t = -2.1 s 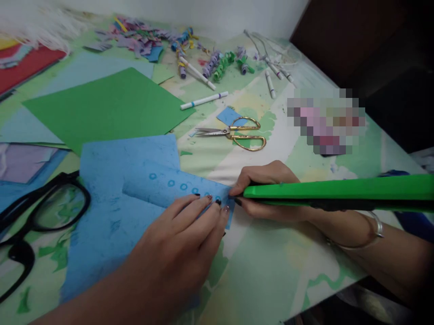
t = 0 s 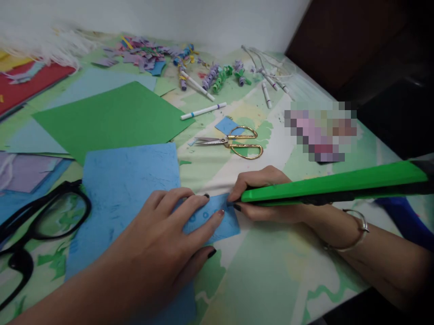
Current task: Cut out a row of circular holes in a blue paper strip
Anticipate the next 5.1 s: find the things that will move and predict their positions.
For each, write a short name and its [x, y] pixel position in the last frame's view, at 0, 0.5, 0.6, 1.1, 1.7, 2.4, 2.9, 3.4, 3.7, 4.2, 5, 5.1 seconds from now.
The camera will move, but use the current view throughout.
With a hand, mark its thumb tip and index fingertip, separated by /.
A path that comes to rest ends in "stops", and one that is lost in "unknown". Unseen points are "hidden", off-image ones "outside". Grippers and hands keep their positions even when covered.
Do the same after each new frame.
blue paper strip with drawn circles: [198, 218] [202, 225] [203, 224] [206, 222] [209, 220] [214, 211] [214, 211] [214, 210] [215, 210] [229, 229] stops
green utility knife: [329, 187] [333, 192] [330, 190] [321, 193] [318, 196] [301, 198] [300, 204] [306, 202] [312, 199] [309, 203] [309, 205] [308, 206]
left hand: [203, 237]/[224, 215] [215, 247]/[226, 214] [215, 249]/[225, 214] [213, 249]/[224, 214] [214, 251]/[224, 215] [216, 248]/[222, 214] [215, 248]/[223, 215] [217, 249]/[222, 213] [221, 251]/[221, 216] stops

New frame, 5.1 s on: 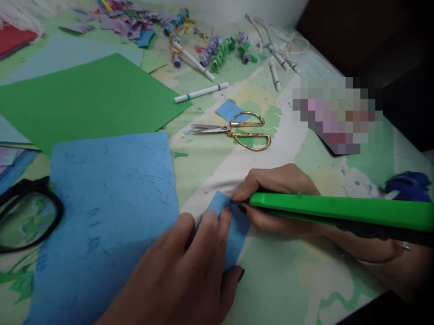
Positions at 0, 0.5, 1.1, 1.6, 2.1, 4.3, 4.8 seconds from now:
blue paper strip with drawn circles: [234, 235] [235, 245] [222, 230] [227, 251] [287, 203] [229, 177] [228, 177]
green utility knife: [336, 212] [358, 214] [347, 194] [379, 197] outside [337, 215] [337, 214]
left hand: [223, 256]/[225, 217] [233, 263]/[231, 220] [214, 233]/[228, 200] [227, 206]/[227, 200] [293, 314]/[283, 261] [226, 278]/[254, 258] [235, 281]/[249, 257]
right hand: [250, 203]/[242, 206] [247, 207]/[239, 205] [262, 180]/[255, 175] [308, 157]/[306, 151] [372, 116]/[377, 95] [276, 233]/[265, 246] [281, 236]/[265, 241]

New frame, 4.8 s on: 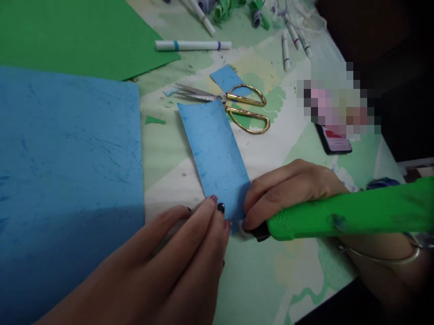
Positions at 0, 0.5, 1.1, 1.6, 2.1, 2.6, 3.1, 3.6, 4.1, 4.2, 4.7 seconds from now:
blue paper strip with drawn circles: [215, 160] [215, 160] [215, 160] [216, 161] [215, 161] [214, 160] [215, 160] [215, 160] [216, 162] [220, 172] [210, 169]
green utility knife: [342, 216] [340, 213] [339, 217] [346, 216] [345, 211] [344, 207] [346, 202] [343, 204] [363, 208] [370, 211] [417, 191]
left hand: [205, 276]/[225, 251] [209, 274]/[225, 250] [210, 274]/[225, 248] [209, 278]/[225, 252] [209, 275]/[226, 248] [212, 279]/[230, 245] [214, 279]/[232, 242] [213, 281]/[230, 243] [210, 231]/[234, 206] [202, 197]/[219, 164] [180, 120]/[173, 110]
right hand: [268, 233]/[249, 237] [268, 229]/[249, 233] [265, 230]/[247, 235] [268, 231]/[249, 235] [265, 229]/[249, 231] [268, 231]/[247, 223] [263, 231]/[246, 222] [261, 228]/[246, 216] [263, 228]/[248, 223] [265, 230]/[248, 224] [261, 230]/[248, 218]

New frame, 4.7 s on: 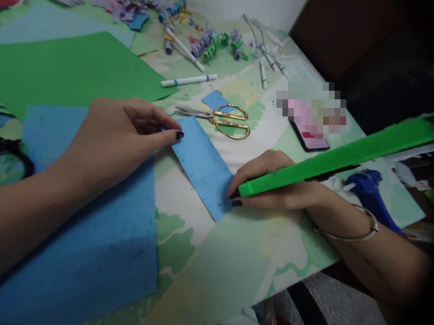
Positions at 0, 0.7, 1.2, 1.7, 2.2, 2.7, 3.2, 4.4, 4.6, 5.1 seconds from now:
blue paper strip with drawn circles: [203, 168] [200, 182] [197, 177] [200, 202] [200, 203] [198, 226] [203, 231] [239, 254] [239, 253] [244, 243]
green utility knife: [329, 162] [312, 164] [306, 168] [308, 171] [316, 171] [317, 168] [313, 168] [316, 163] [316, 162] [333, 116]
left hand: [179, 132]/[175, 126] [204, 196]/[227, 184] [202, 197]/[225, 183] [196, 205]/[213, 185] [197, 208]/[212, 187] [196, 214]/[217, 185] [201, 219]/[220, 186] [215, 190]/[205, 195] [213, 189]/[206, 195] [211, 179]/[203, 190]
right hand: [239, 205]/[230, 199] [237, 201]/[235, 199] [236, 197]/[238, 199] [240, 196]/[244, 199] [240, 197]/[242, 198] [241, 196]/[238, 196] [241, 194]/[242, 195] [243, 195]/[241, 196] [242, 193]/[241, 195] [257, 159]/[266, 166]

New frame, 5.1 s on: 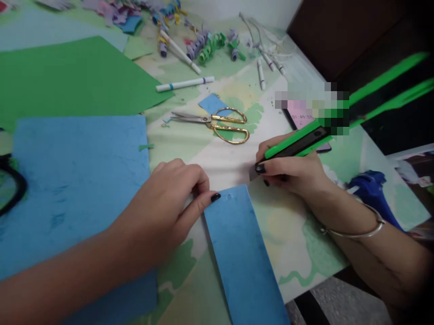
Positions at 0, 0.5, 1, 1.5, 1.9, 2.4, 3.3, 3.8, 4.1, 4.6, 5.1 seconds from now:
blue paper strip with drawn circles: [245, 257] [214, 262] [223, 314] [236, 305] [232, 302] [243, 292] [258, 290] [259, 288] [258, 282] [254, 285] [251, 284]
green utility knife: [336, 122] [257, 168] [231, 163] stops
left hand: [209, 189]/[201, 200] [207, 176]/[199, 169] [242, 232]/[211, 209] unknown
right hand: [257, 166]/[266, 173] [243, 181]/[282, 198] [223, 237]/[210, 179] [236, 211]/[234, 198] [236, 224]/[251, 228] [238, 198]/[259, 215] [251, 206]/[271, 218] [247, 207]/[264, 215] [248, 202]/[263, 210] [248, 199]/[259, 206] [245, 200]/[259, 208]

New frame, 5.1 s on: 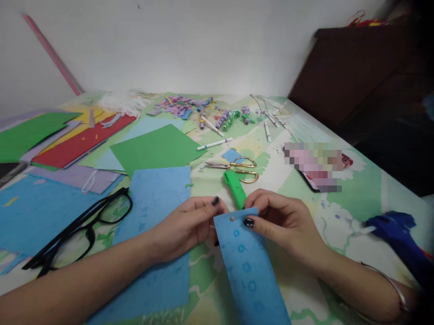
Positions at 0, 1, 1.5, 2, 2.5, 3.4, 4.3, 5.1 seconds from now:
blue paper strip with drawn circles: [249, 268] [191, 220] [177, 211] [171, 222] [170, 225] stops
gold-handled scissors: [232, 167] [232, 161] [239, 167] [272, 160] [247, 191] stops
left hand: [225, 203]/[229, 221] [200, 180]/[192, 142] [197, 173]/[198, 171] [197, 168]/[195, 168] [199, 174]/[198, 172] [200, 175]/[200, 173] [204, 176]/[203, 172] [204, 176]/[202, 174]
right hand: [245, 218]/[255, 224] [240, 174]/[240, 171] [244, 177]/[243, 169] [253, 164]/[257, 153] [237, 207]/[243, 174] [242, 201]/[244, 174] [243, 197]/[246, 170] [239, 202]/[249, 173]

